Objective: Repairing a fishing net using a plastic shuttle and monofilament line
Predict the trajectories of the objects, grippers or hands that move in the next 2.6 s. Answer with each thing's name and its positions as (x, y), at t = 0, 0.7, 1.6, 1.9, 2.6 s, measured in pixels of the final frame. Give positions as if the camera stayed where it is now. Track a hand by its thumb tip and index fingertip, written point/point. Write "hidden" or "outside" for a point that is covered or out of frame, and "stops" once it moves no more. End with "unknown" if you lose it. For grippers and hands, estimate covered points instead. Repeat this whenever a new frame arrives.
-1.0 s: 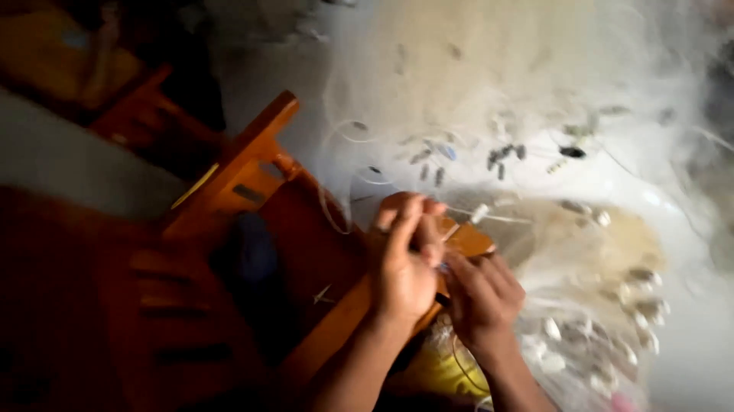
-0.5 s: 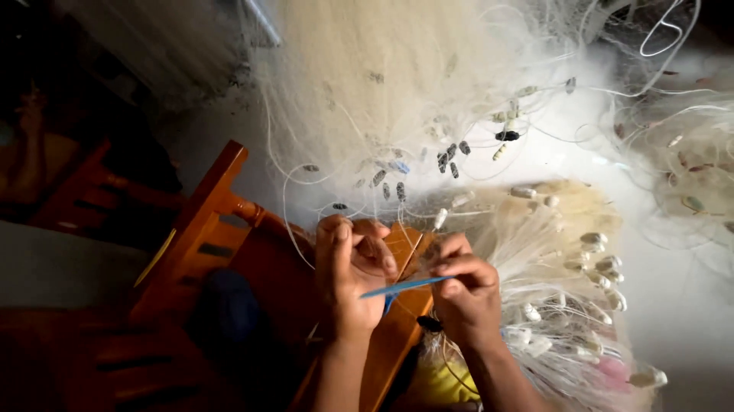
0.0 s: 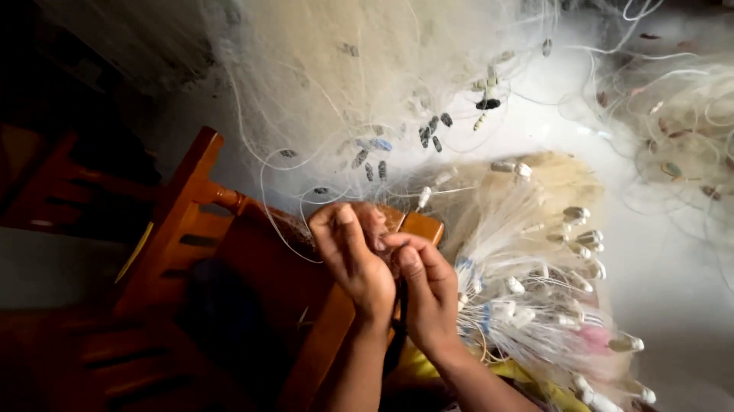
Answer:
blue plastic netting shuttle: (400, 271) (414, 270) (388, 308) (520, 287) (465, 256)
white fishing net edge line: (384, 243) (378, 273) (383, 267) (394, 274) (323, 291)
left hand: (344, 215)/(350, 218) (410, 294)/(406, 292) (397, 333)/(398, 328) (365, 280)/(394, 291) (179, 300)/(199, 266)
right hand: (407, 252)/(388, 243) (419, 270)/(416, 243) (447, 300)/(411, 249) (512, 281)/(473, 275) (483, 241)/(477, 224)

